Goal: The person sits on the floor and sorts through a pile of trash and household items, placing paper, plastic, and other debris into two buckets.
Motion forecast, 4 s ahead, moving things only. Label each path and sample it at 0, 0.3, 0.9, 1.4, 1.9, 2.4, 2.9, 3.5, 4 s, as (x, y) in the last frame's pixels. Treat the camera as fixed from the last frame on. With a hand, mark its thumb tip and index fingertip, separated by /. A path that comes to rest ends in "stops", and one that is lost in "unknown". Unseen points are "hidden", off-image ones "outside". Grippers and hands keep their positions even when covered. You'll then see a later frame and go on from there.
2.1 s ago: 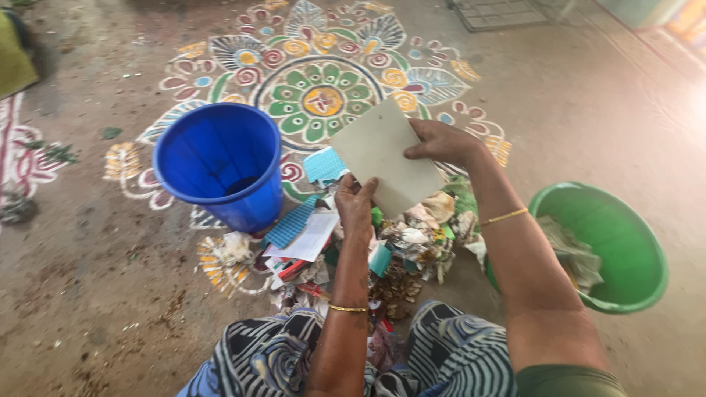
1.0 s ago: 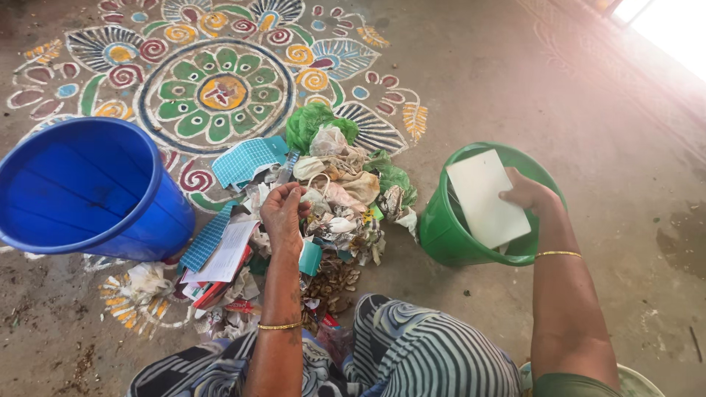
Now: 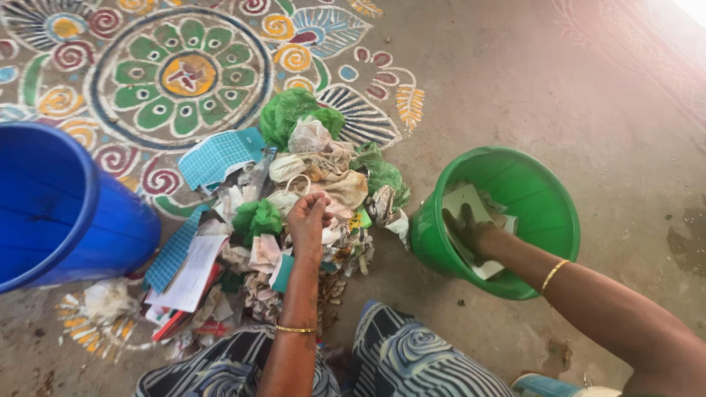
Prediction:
plain off-white card: (472, 226) (476, 220) (468, 215) (476, 226) (500, 305) stops
printed paper leaflet with red stripe: (190, 273) (190, 273) (190, 273) (190, 273) (190, 273) (213, 279) (212, 274) (218, 247) (226, 253)
left hand: (322, 200)/(323, 196) (324, 201)/(325, 198) (310, 191)/(313, 190) (272, 201)/(275, 197) (218, 221)/(220, 215) (222, 267)/(190, 258) (242, 276)/(238, 265) (201, 254)/(209, 239) (173, 245)/(153, 226)
right hand: (483, 268)/(447, 214) (462, 242)/(444, 214) (460, 260)/(446, 236) (453, 225)/(451, 207) (414, 212)/(413, 203) (256, 255)/(244, 248) (284, 245)/(264, 232) (262, 235)/(242, 192) (255, 207)/(241, 196)

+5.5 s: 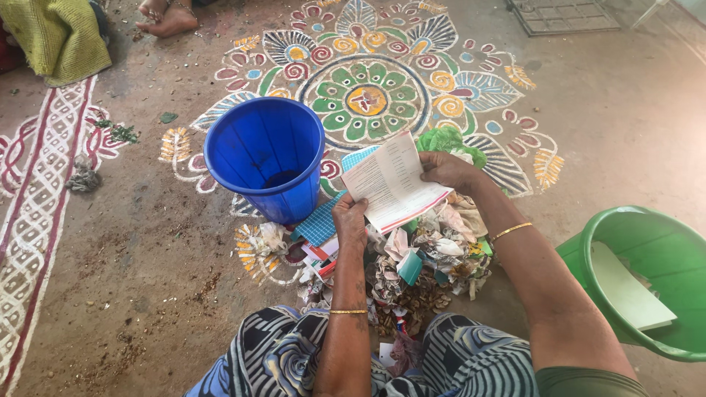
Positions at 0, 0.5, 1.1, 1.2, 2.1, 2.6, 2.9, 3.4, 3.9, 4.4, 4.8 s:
printed paper leaflet with red stripe: (395, 182) (383, 176) (393, 180) (393, 180) (402, 168) (404, 174) (402, 181) stops
left hand: (366, 198)/(366, 189) (362, 200)/(359, 189) (370, 203)/(368, 194) (371, 203)/(369, 193) (383, 194)/(387, 192) (388, 195)/(380, 184) (381, 196)/(378, 188) (375, 196)/(371, 186) (387, 200)/(372, 184) (382, 199)/(368, 187) (393, 201)/(378, 189)
right hand: (422, 180)/(403, 167) (432, 180)/(407, 144) (442, 186)/(412, 151) (442, 187)/(412, 150) (433, 157)/(429, 154) (433, 159)/(431, 154) (426, 160)/(426, 154) (423, 181)/(414, 165) (424, 180)/(416, 166) (424, 185)/(415, 174) (428, 183)/(420, 171)

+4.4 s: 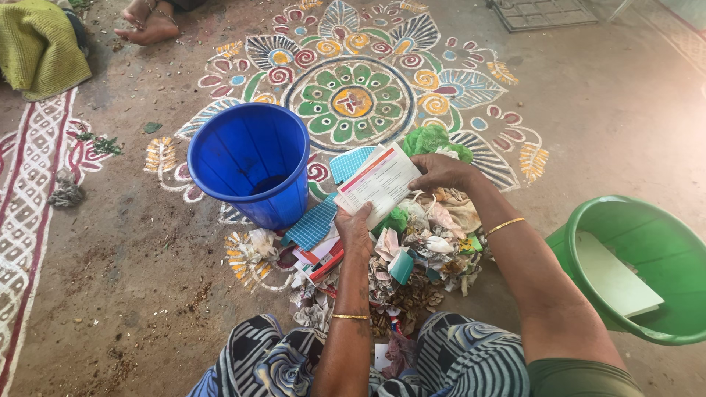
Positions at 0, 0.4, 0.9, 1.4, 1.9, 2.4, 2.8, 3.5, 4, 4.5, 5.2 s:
printed paper leaflet with red stripe: (379, 184) (385, 185) (385, 188) (385, 187) (387, 191) (390, 193) (396, 189) (496, 158) (642, 238) (590, 242) (575, 248)
left hand: (370, 203)/(356, 192) (381, 205)/(366, 193) (378, 208)/(362, 193) (371, 205)/(366, 197) (371, 205)/(369, 196) (373, 205)/(371, 197) (378, 209)/(370, 203) (389, 215)/(385, 208) (410, 290)/(416, 282) (407, 341)/(407, 336) (391, 365)/(391, 363)
right hand: (410, 187)/(401, 177) (414, 185)/(406, 173) (405, 180)/(396, 167) (408, 168)/(401, 172) (408, 178)/(401, 171) (409, 181)/(401, 177) (415, 176)/(406, 163) (519, 150)/(522, 139) (682, 242)/(686, 235) (590, 259)/(587, 243) (563, 263)/(570, 263)

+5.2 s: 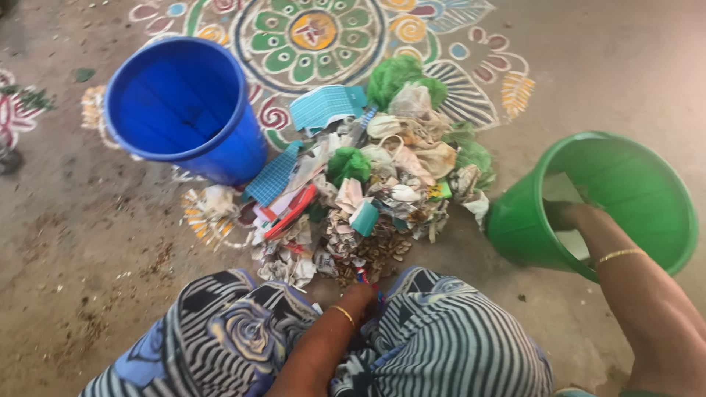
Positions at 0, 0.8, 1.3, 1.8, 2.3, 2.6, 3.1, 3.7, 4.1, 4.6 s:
translucent pinkish plastic bag: hidden (366, 195) (316, 167) (320, 161) (316, 161) (325, 159) (325, 166) (340, 150) (310, 145) (325, 145)
left hand: (372, 309)/(373, 307) (372, 197)/(375, 186) (334, 159)/(343, 155) (348, 149)/(351, 150) (345, 150)/(348, 139) (337, 141)/(344, 143) (343, 142)/(344, 138) (349, 145)/(351, 146) stops
right hand: (546, 209)/(553, 208) (465, 111)/(451, 92) (369, 152)/(352, 126) (382, 133)/(368, 116) (383, 140)/(359, 106) (388, 135)/(372, 112) (360, 128)/(348, 126) (391, 94)/(386, 83) (368, 102)/(358, 77) (388, 103)/(376, 65)

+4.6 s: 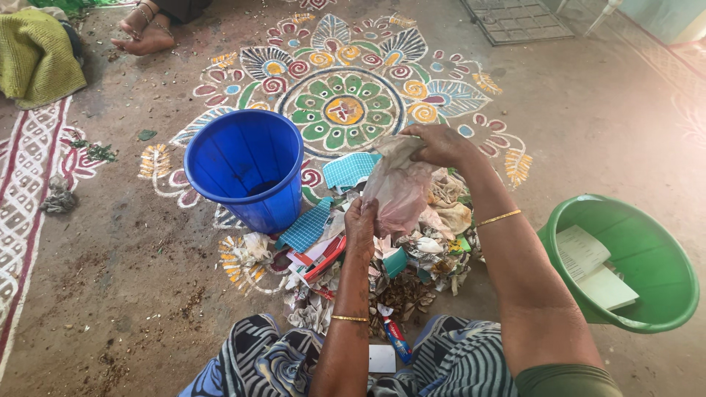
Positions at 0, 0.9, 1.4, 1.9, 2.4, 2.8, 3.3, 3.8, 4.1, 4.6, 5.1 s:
translucent pinkish plastic bag: (397, 187) (382, 190) (379, 197) (378, 185) (363, 196) (362, 199) (359, 202) (391, 197) (416, 171) (527, 165) (567, 222)
red and blue toothpaste tube: (396, 337) (396, 337) (396, 337) (396, 337) (396, 337) (396, 337) (396, 337) (396, 337) (396, 337) (387, 329) (380, 323)
left hand: (376, 199)/(377, 198) (366, 195)/(359, 192) (372, 197)/(372, 195) (366, 191)/(369, 192) (362, 195)/(362, 190) (361, 198)/(362, 195) (361, 202)/(357, 195) (384, 219)/(383, 213) (417, 281)/(418, 272) (393, 343)/(406, 335) (389, 360)/(401, 346)
right hand: (412, 163)/(401, 132) (373, 187)/(377, 193) (386, 209)/(359, 184) (379, 182)/(366, 165) (376, 213)/(353, 182) (380, 220)/(342, 194) (367, 207)/(352, 198) (399, 197)/(385, 185) (434, 165)/(416, 167) (546, 168)/(544, 174) (560, 251)/(558, 242)

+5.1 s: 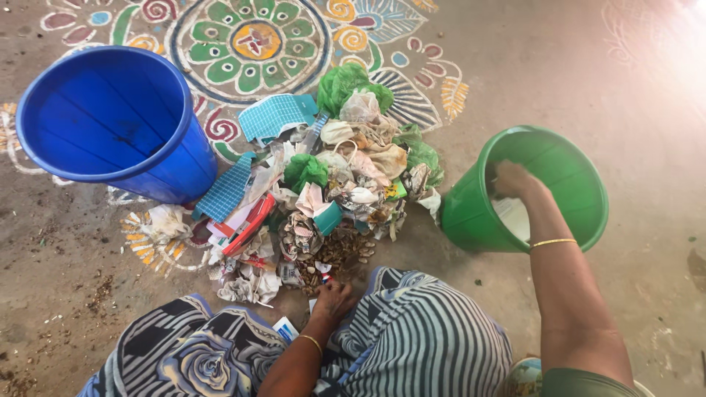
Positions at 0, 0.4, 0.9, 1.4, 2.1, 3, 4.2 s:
translucent pinkish plastic bag: (496, 180) (502, 196) (510, 218) stops
red and blue toothpaste tube: (328, 280) (309, 288) (307, 287) (317, 292) (336, 212) (309, 159) (316, 155)
left hand: (341, 311)/(353, 295) (340, 302)/(339, 295) (333, 289)/(330, 278) (331, 291)/(328, 284) (342, 205)/(344, 206) (332, 169)/(329, 162) (326, 169)/(332, 164)
right hand: (498, 188)/(498, 178) (487, 192)/(494, 187) (504, 200)/(496, 178) (446, 141)/(433, 95) (324, 132)/(299, 99) (327, 138)/(308, 131) (337, 132)/(334, 128)

